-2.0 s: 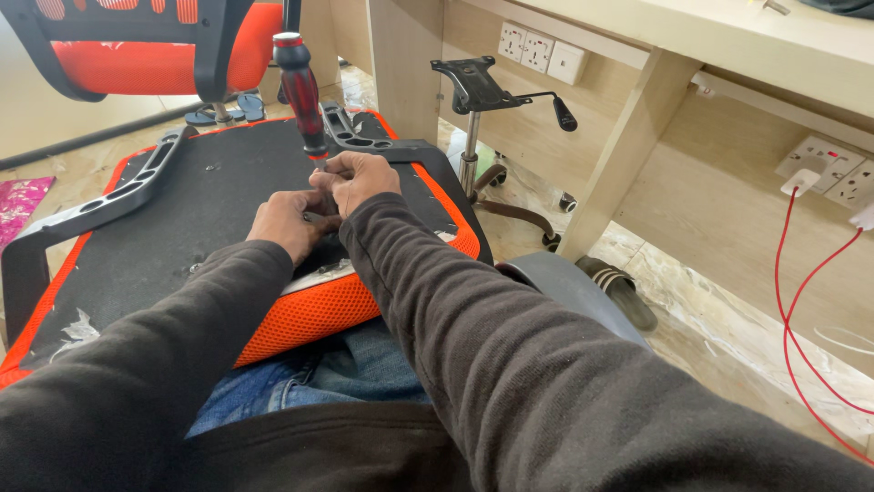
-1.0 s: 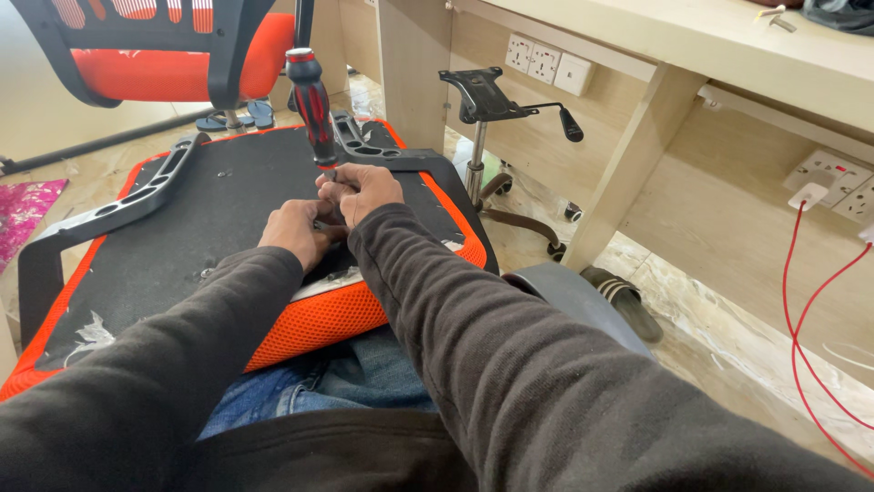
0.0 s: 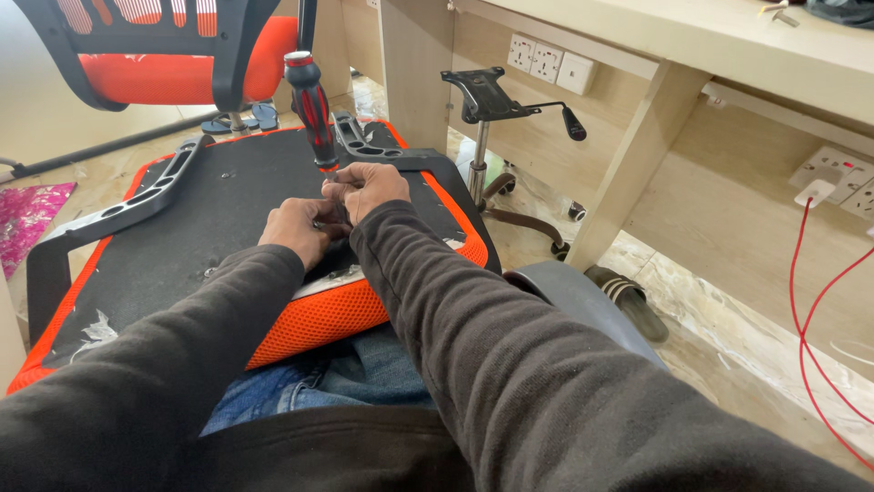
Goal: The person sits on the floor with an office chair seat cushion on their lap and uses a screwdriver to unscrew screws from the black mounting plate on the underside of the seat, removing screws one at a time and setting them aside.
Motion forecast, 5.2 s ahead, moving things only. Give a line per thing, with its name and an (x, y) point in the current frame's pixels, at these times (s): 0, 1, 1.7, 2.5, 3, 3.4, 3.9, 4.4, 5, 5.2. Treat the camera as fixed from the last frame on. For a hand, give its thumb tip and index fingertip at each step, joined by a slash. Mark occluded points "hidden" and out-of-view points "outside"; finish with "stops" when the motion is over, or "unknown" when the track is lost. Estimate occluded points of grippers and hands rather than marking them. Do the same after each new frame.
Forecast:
red and black screwdriver: (320, 137) (323, 138) (328, 138) (301, 144) (264, 134) (203, 151) (186, 156) (177, 160) (185, 153) (184, 152)
left hand: (342, 231)/(341, 220) (347, 225)/(345, 221) (343, 226)/(344, 223) (340, 222)/(334, 217) (230, 262)/(229, 255) (159, 229)/(182, 236) (187, 250)/(192, 240) (187, 262)/(200, 242) (216, 254)/(213, 245) (217, 255)/(211, 245)
right hand: (329, 190)/(332, 184) (324, 160)/(322, 156) (315, 161)/(333, 157) (322, 192)/(318, 185) (282, 184)/(275, 184) (197, 200)/(190, 203) (201, 207)/(192, 202) (199, 211)/(193, 204) (172, 188)/(202, 170) (176, 171)/(187, 173)

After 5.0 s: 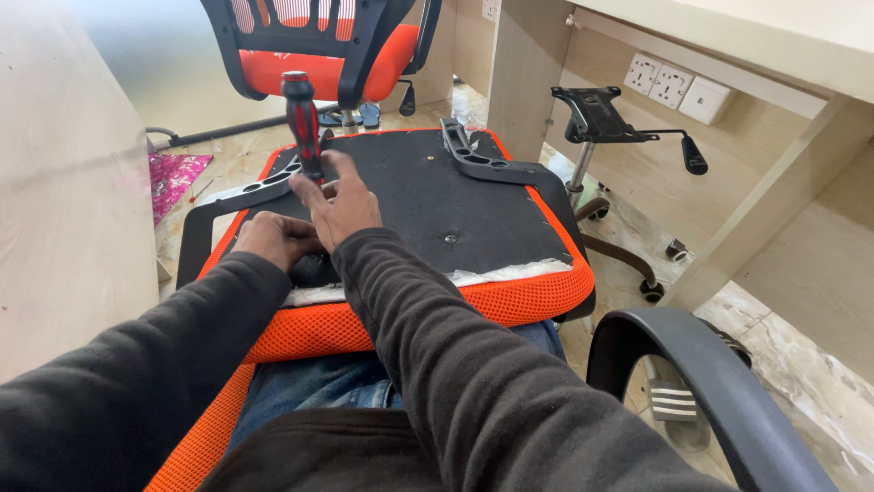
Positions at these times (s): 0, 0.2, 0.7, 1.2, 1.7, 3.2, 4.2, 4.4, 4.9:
red and black screwdriver: (309, 150) (308, 150) (287, 155) (291, 152) (295, 152) (278, 154) (294, 149) stops
right hand: (294, 182)/(320, 167) (300, 167)/(308, 169) (297, 203)/(300, 190) (301, 209)/(300, 202) (302, 205)/(302, 204) (297, 210)/(307, 202) (300, 207)/(310, 197) stops

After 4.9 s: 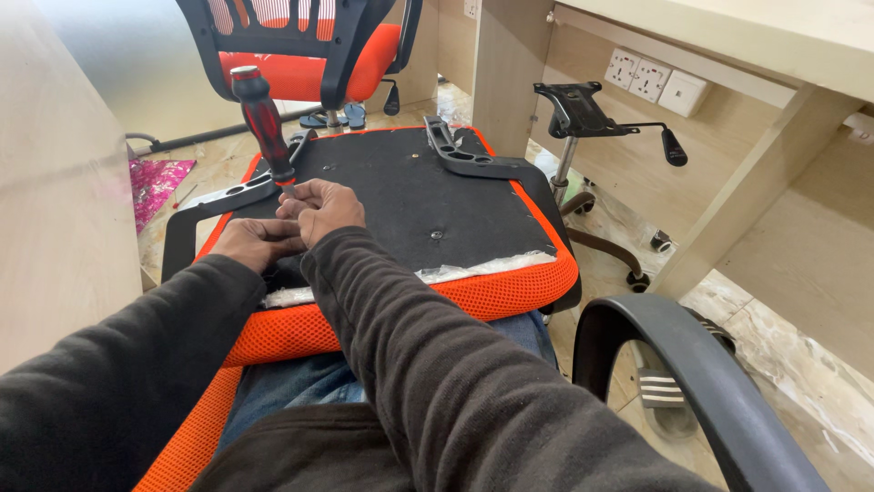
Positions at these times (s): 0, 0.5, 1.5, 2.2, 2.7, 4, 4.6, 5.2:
red and black screwdriver: (275, 150) (277, 147) (280, 141) (268, 152) (281, 146) (257, 149) (272, 140) (286, 137)

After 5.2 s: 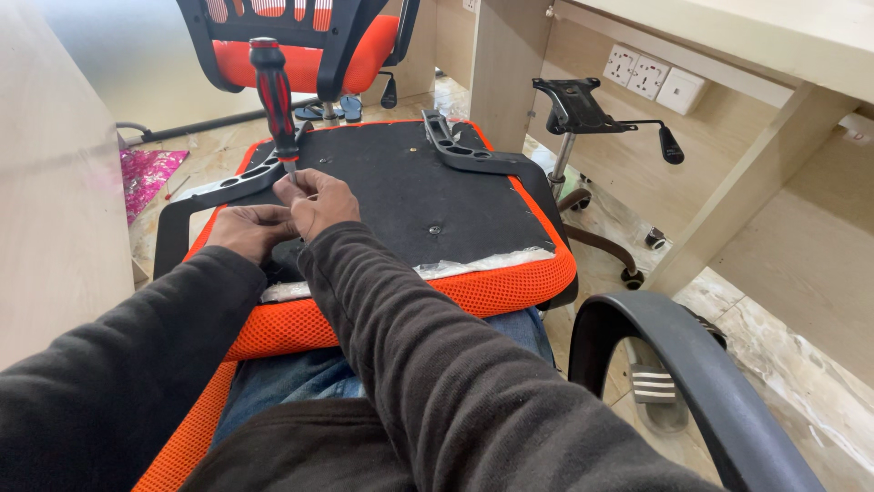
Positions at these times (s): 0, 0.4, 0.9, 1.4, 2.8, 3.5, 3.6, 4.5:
red and black screwdriver: (281, 128) (268, 132) (260, 129) (265, 133) (283, 125) (261, 129) (264, 122) (289, 127)

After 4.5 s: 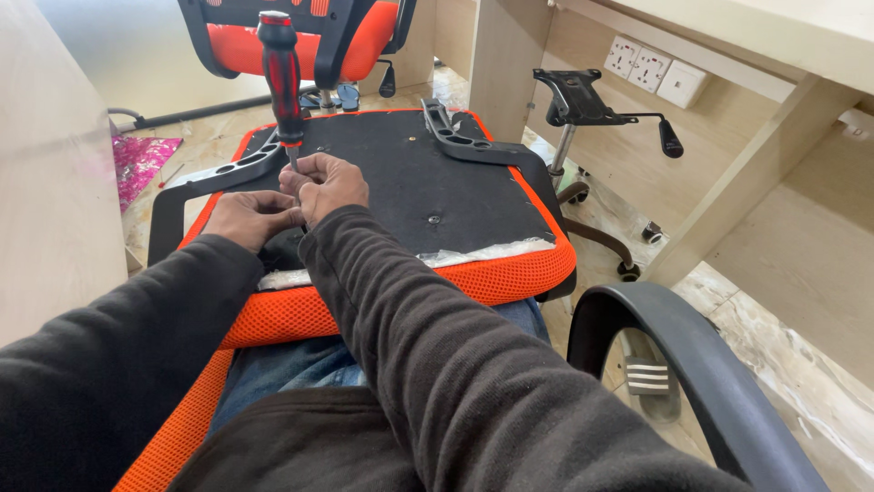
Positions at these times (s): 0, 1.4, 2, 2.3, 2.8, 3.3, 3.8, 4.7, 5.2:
red and black screwdriver: (288, 115) (271, 153) (283, 201) (289, 224) (294, 224) stops
left hand: (300, 213)/(300, 213) (306, 237)/(306, 224) (286, 208)/(291, 209) (274, 211)/(277, 209) (275, 211)/(278, 209) (280, 215)/(282, 211) (280, 217)/(280, 211) (287, 228)/(290, 215) (261, 238)/(283, 226)
right hand: (286, 176)/(287, 172) (332, 194)/(319, 191) (302, 221)/(321, 216) (286, 245)/(288, 221) (300, 236)/(288, 224) (289, 232)/(292, 219) (288, 235)/(292, 228) (325, 239)/(321, 236) (329, 229)/(325, 229)

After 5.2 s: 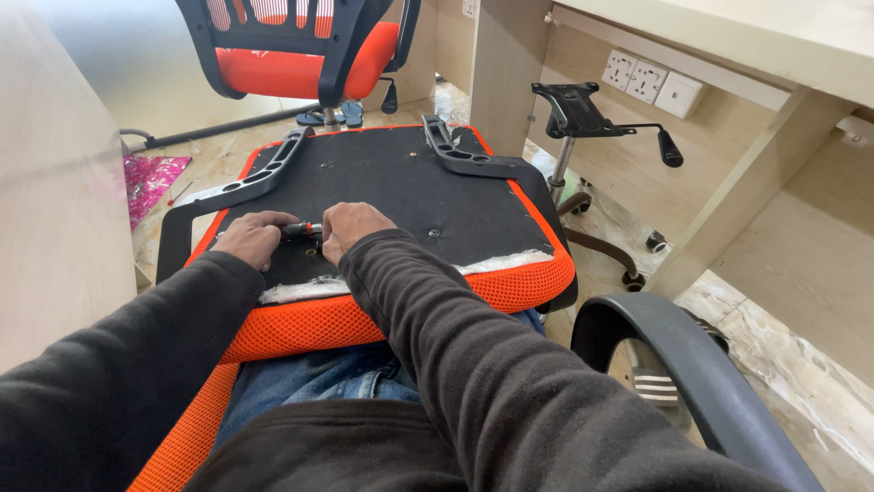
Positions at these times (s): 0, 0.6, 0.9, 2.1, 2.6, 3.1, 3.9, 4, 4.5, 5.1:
red and black screwdriver: (300, 230) (280, 230) (287, 229) stops
small metal screw: hidden (251, 253) (263, 248) (314, 227) (307, 238) stops
left hand: (265, 250)/(287, 238) (243, 169)/(291, 215) (238, 167)/(288, 211) (293, 239)/(291, 220) stops
right hand: (332, 241)/(329, 240) (302, 230)/(288, 230) (272, 250)/(254, 237) (314, 235)/(311, 229) (303, 248)/(313, 238) (303, 253)/(309, 239) stops

